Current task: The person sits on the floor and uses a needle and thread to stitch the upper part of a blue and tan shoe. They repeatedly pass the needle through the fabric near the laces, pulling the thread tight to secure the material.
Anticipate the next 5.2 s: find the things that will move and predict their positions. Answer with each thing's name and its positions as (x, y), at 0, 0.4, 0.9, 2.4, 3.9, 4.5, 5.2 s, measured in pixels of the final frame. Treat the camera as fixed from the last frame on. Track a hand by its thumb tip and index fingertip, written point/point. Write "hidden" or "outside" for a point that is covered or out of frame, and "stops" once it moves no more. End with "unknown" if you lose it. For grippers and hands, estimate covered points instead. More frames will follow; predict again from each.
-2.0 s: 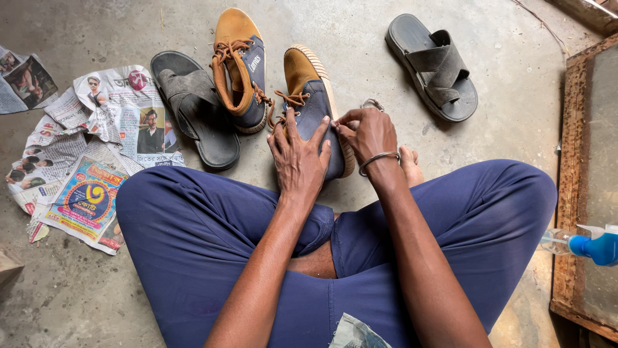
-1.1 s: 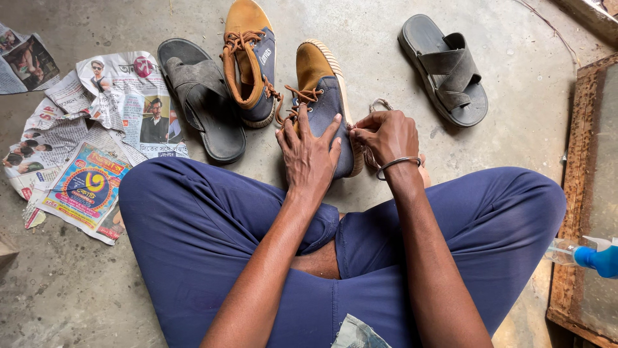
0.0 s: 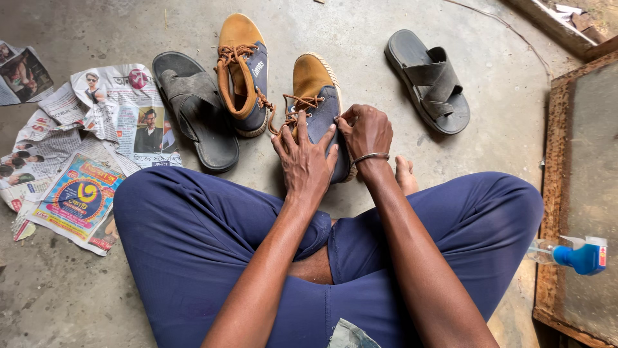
blue and tan shoe: (319, 112) (319, 114) (322, 114) (321, 113) (324, 124) (323, 122) (316, 121)
left hand: (334, 147)/(333, 127) (334, 147)/(332, 128) (335, 149)/(333, 126) (336, 148)/(334, 128) (311, 141)/(296, 122) (301, 137)/(278, 117) (319, 146)/(309, 144)
right hand: (339, 119)/(345, 119) (342, 128)/(347, 127) (341, 102)/(346, 102) (340, 104)/(349, 105) (354, 145)/(355, 146) stops

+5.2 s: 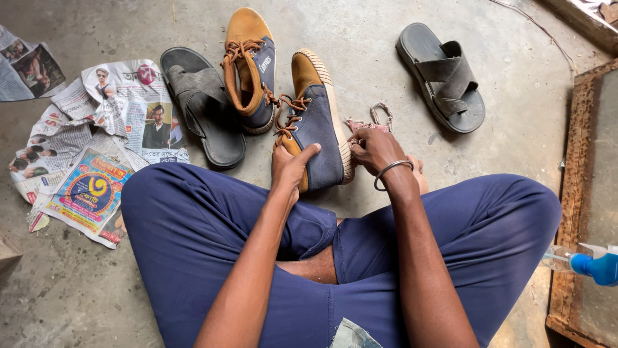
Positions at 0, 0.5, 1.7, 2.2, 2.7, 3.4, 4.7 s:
pinkish patterned rag: (359, 133) (353, 134) hidden (358, 141) (361, 138) (355, 129) (345, 146)
left hand: (319, 147)/(310, 145) (319, 143)/(310, 143) (298, 132)/(303, 135) (299, 133)/(304, 137) (303, 133)/(304, 140) (309, 140)/(306, 139) (308, 138)/(280, 125)
right hand: (351, 146)/(353, 145) (352, 134)/(354, 121) (319, 145)/(324, 141) (365, 118)/(360, 115) (355, 113)/(360, 114) (346, 126)/(348, 115) (333, 135)/(343, 131)

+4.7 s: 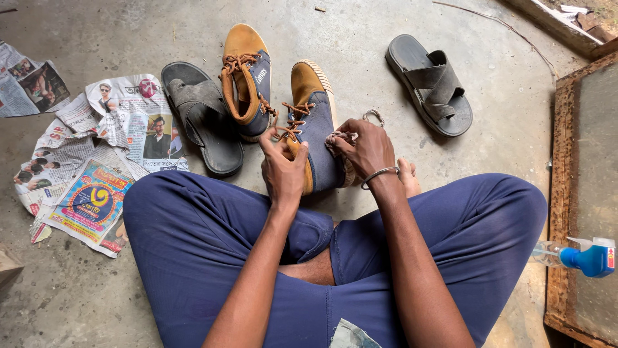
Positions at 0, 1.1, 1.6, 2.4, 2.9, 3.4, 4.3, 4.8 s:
blue and tan shoe: (315, 128) (310, 124) (309, 125) (312, 125) (310, 124) (310, 126) (302, 134) (300, 135)
pinkish patterned rag: (342, 150) (342, 141) (340, 148) (352, 151) (352, 159) (350, 161) (340, 168) (336, 166)
left hand: (306, 143)/(279, 132) (319, 153)/(310, 125) (318, 153)/(312, 125) (319, 153)/(310, 126) (320, 155)/(309, 126) (319, 152)/(305, 128) (315, 151)/(289, 142) (313, 151)/(287, 142)
right hand: (330, 139)/(339, 135) (331, 131)/(333, 124) (325, 128)/(325, 124) (351, 158)/(353, 155) (338, 156)/(340, 149) (336, 140)/(339, 139) (333, 149)/(330, 146) (322, 149)/(320, 142)

